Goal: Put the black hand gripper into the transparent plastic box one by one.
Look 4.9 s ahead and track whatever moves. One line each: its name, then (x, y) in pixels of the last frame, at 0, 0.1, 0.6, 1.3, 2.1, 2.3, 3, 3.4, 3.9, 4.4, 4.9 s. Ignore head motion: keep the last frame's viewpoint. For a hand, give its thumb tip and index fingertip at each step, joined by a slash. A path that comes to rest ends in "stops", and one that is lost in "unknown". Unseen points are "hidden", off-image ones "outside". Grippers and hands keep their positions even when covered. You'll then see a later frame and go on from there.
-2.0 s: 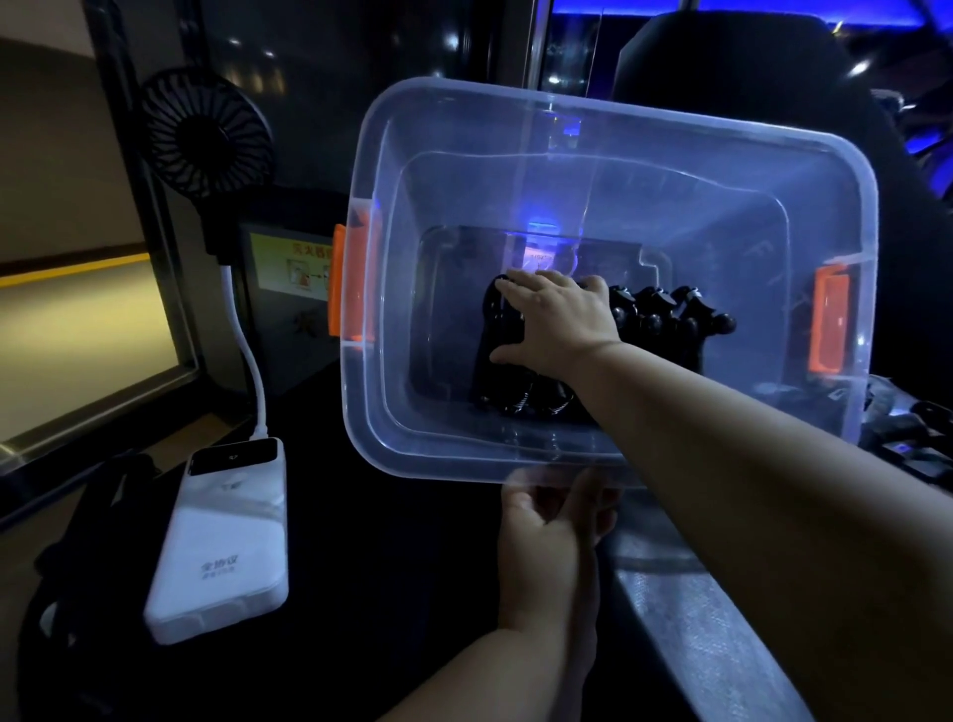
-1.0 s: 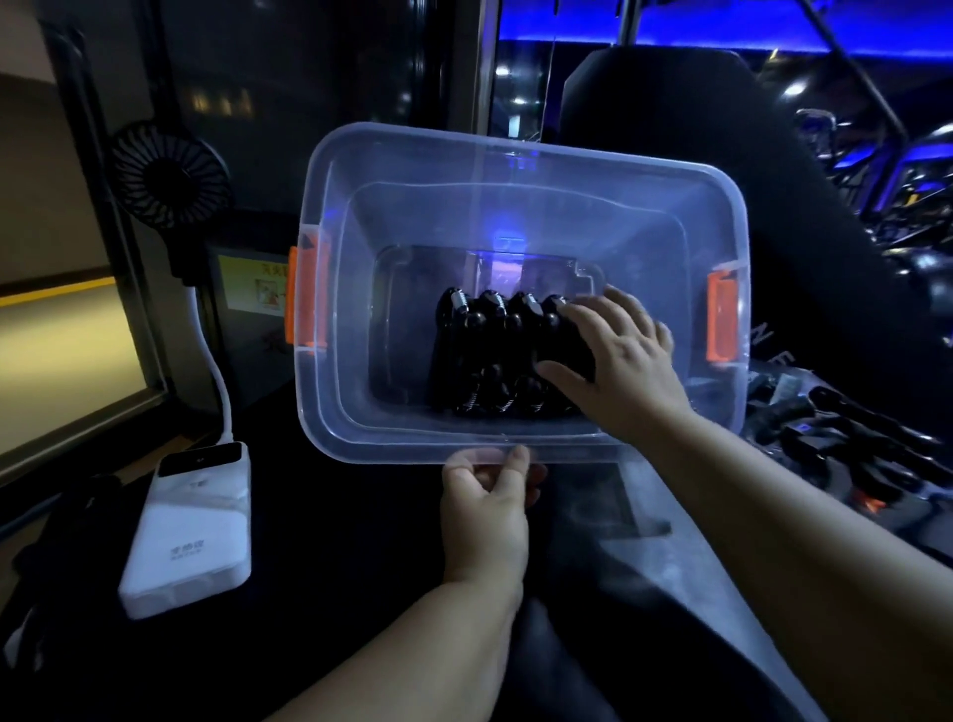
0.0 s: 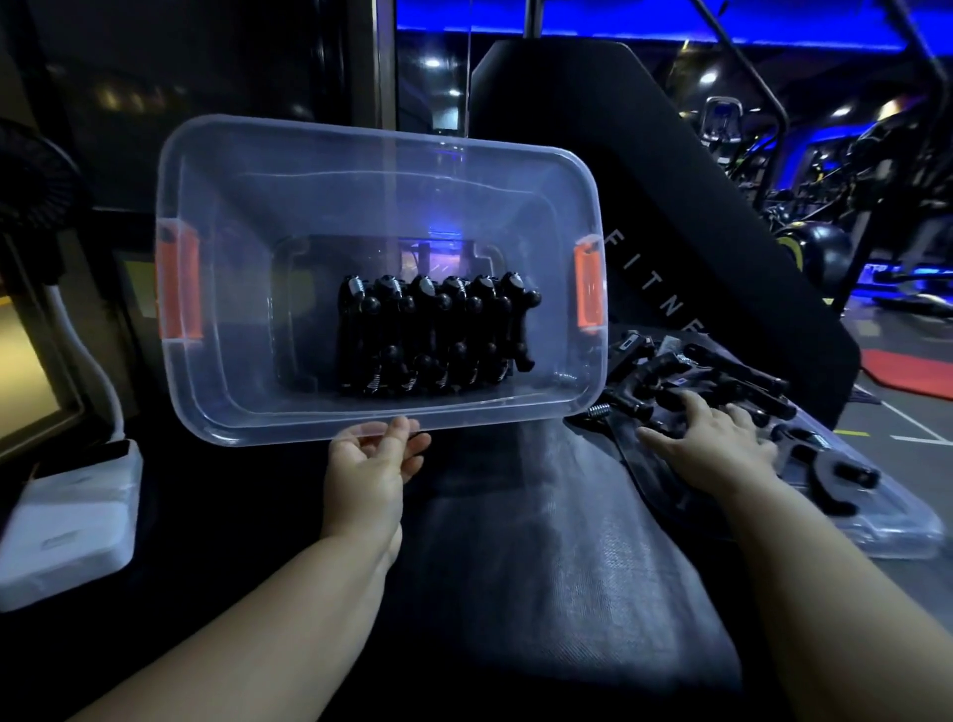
black hand gripper: (655, 421) (655, 421) (640, 417) (635, 429) (589, 440) (584, 434) (568, 426) (586, 424) (579, 453) (497, 390) (388, 362)
left hand: (397, 416)/(387, 420) (397, 417)/(389, 419) (395, 413)/(386, 419) (398, 416)/(389, 421) (397, 416)/(388, 420) (398, 416)/(388, 420) (397, 415)/(388, 420) (398, 414)/(386, 419) (379, 419)/(366, 420) (369, 419)/(365, 425) (344, 422)/(357, 424)
right hand: (637, 425)/(682, 389) (638, 425)/(684, 393) (622, 406)/(639, 405) (641, 405)/(663, 409) (602, 378)/(618, 416) (603, 379)/(614, 411) (590, 376)/(581, 391) (617, 374)/(601, 412) (574, 399)/(567, 437) (505, 352)/(495, 344) (377, 382)/(384, 348)

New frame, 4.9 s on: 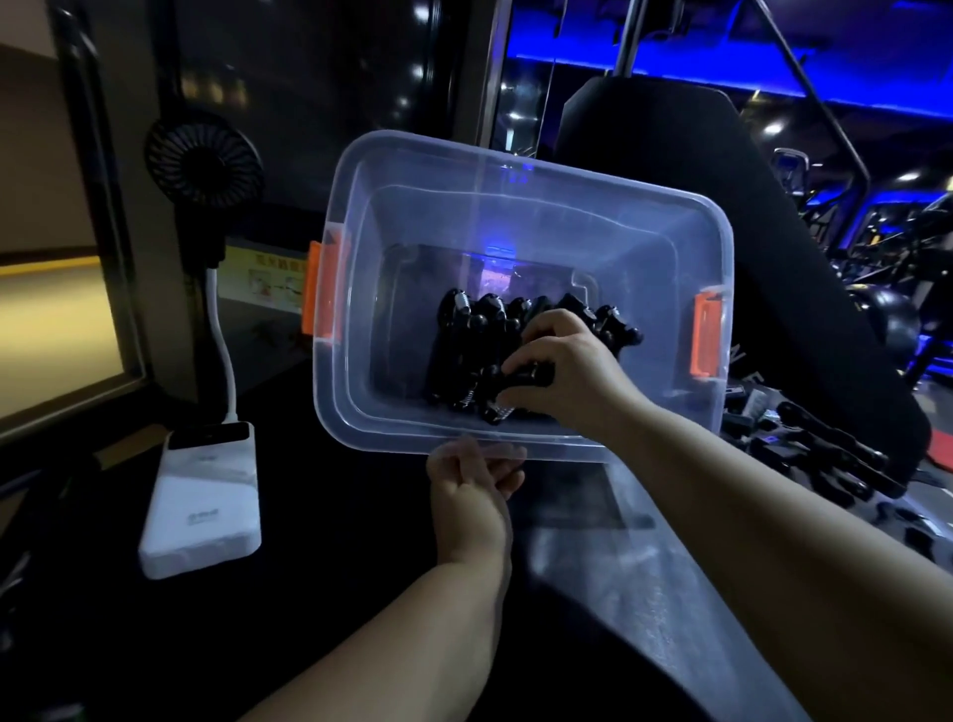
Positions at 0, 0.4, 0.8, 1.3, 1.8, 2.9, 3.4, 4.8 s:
black hand gripper: (509, 384) (447, 358) (438, 354) (432, 352) (422, 349) (421, 348) (430, 350) (430, 350)
left hand: (461, 437)/(476, 441) (461, 438)/(476, 443) (460, 440)/(475, 444) (464, 440)/(476, 443) (463, 439)/(475, 442) (462, 438)/(473, 439) (460, 432)/(474, 436) (461, 441)/(432, 442)
right hand: (496, 402)/(503, 369) (437, 405)/(437, 370) (430, 395)/(426, 361) (427, 394)/(428, 357) (418, 388)/(411, 357) (414, 388)/(407, 355) (475, 343)/(470, 305) (766, 504)/(785, 487)

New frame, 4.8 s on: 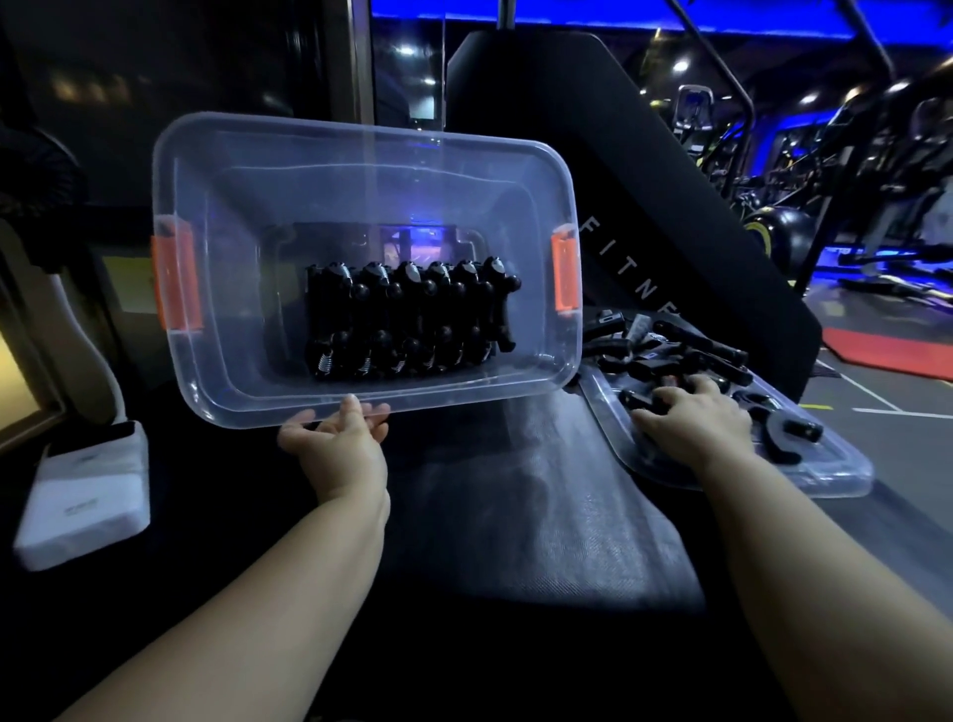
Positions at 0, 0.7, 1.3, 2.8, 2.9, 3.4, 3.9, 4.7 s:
black hand gripper: (663, 405) (661, 408) (652, 403) (597, 431) (591, 426) (609, 378) (585, 399) (560, 398)
left hand: (341, 400)/(314, 405) (351, 401)/(331, 408) stops
right hand: (632, 409)/(654, 392) (621, 408)/(649, 389) (614, 394)/(630, 397) (588, 447)/(568, 409) (579, 433)/(575, 408) (596, 328)/(614, 341) (561, 372)/(572, 348) (537, 372)/(531, 370)

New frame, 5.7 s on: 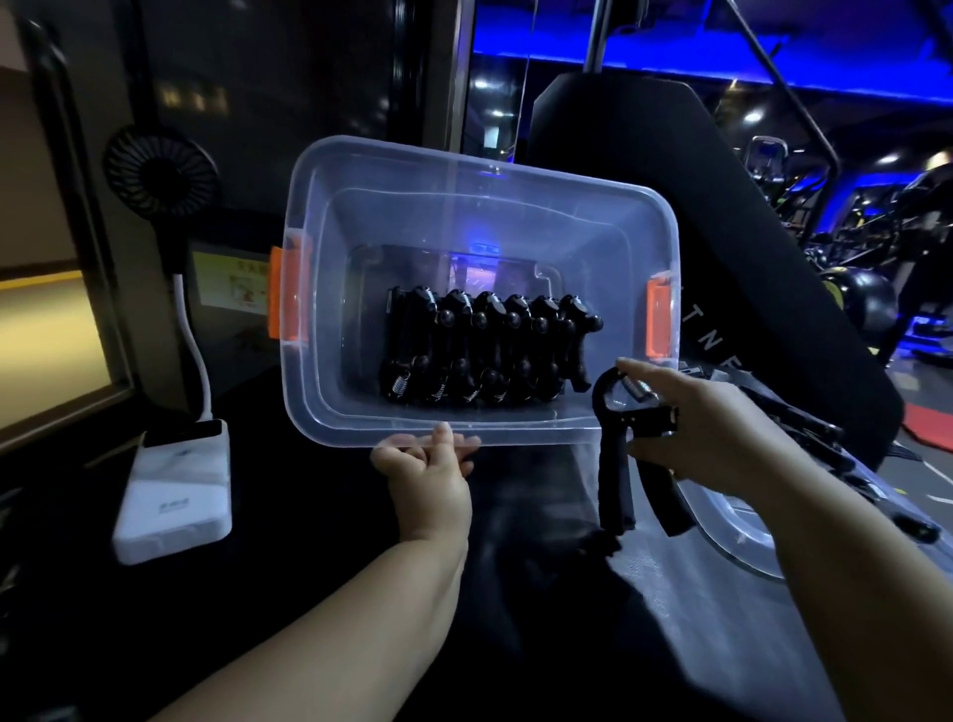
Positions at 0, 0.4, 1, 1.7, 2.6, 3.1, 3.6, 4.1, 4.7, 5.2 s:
black hand gripper: (633, 444) (529, 328) (393, 342) (383, 340) stops
right hand: (630, 445)/(614, 356) (524, 324)/(544, 239) (389, 337)/(391, 268) (377, 335)/(390, 290) (375, 327)/(390, 264) (517, 381)/(533, 350) (682, 405)/(688, 401) (706, 455)/(722, 453) (706, 461)/(697, 463) (674, 475)/(689, 478)

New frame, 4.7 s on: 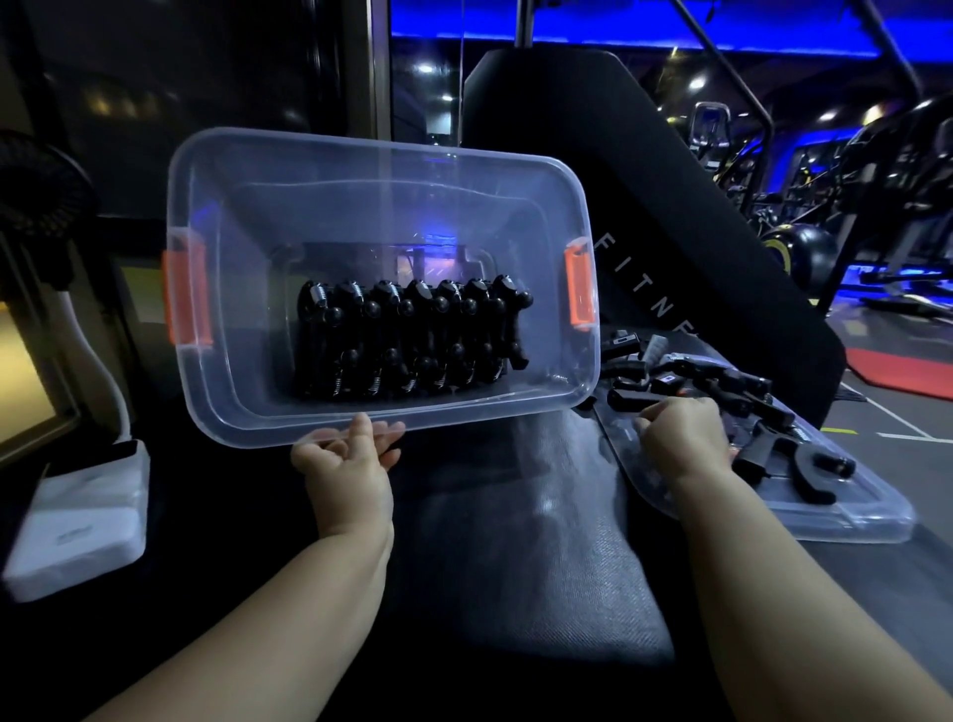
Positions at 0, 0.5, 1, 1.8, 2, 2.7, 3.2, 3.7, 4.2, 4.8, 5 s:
black hand gripper: (658, 403) (646, 410) (634, 415) (610, 429) (611, 423) (607, 421) (610, 445) (571, 479) (559, 483) (449, 329) (387, 326)
right hand: (641, 424)/(633, 427) (610, 442)/(623, 443) (629, 388)/(654, 400) (586, 442)/(641, 404) (604, 430)/(649, 390) (619, 453)/(637, 393) (637, 440)/(655, 422) (574, 473)/(593, 450) (556, 468)/(560, 462) (436, 323)/(461, 272) (389, 310)/(422, 224)

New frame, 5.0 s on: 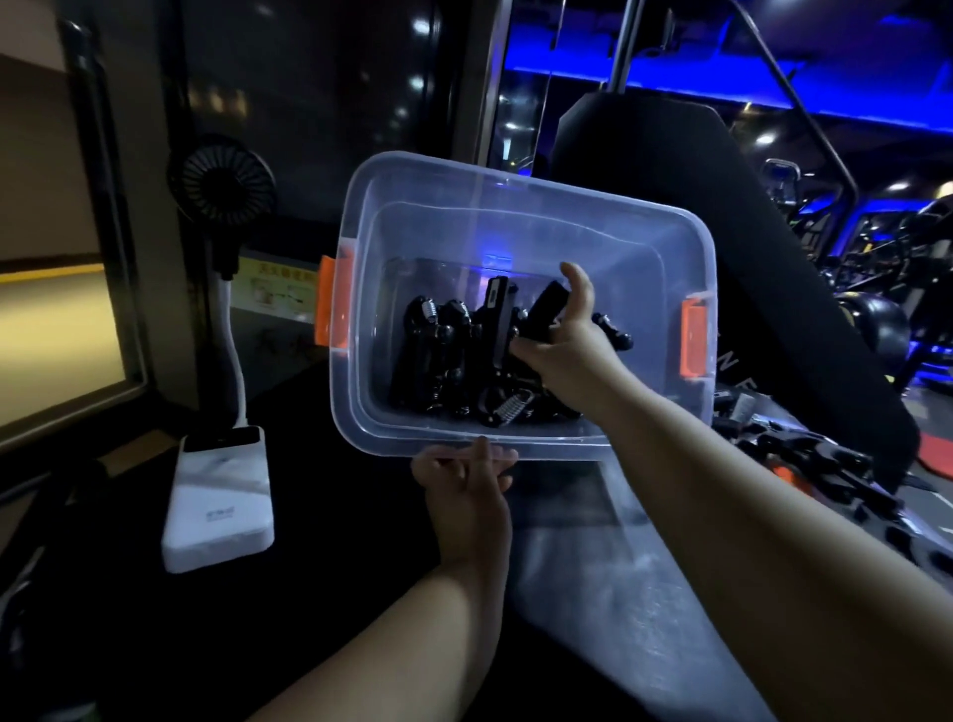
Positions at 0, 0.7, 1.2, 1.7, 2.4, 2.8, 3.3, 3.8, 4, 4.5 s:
black hand gripper: (512, 354) (405, 351) (391, 350) stops
left hand: (478, 436)/(460, 448) (479, 440)/(466, 450) (483, 452)/(461, 455) (479, 441)/(462, 450) (465, 439)/(443, 452) (464, 445)/(443, 453) (464, 446)/(445, 455) (465, 444)/(443, 449) (462, 440)/(445, 447) (450, 431)/(458, 438)
right hand: (519, 340)/(562, 262) (409, 389)/(433, 288) (408, 373)/(410, 286) (431, 398)/(406, 294) (399, 402)/(387, 332) (398, 387)/(370, 333) (397, 387)/(373, 374) (382, 389)/(368, 365) (390, 391)/(367, 332) (562, 395)/(568, 362)

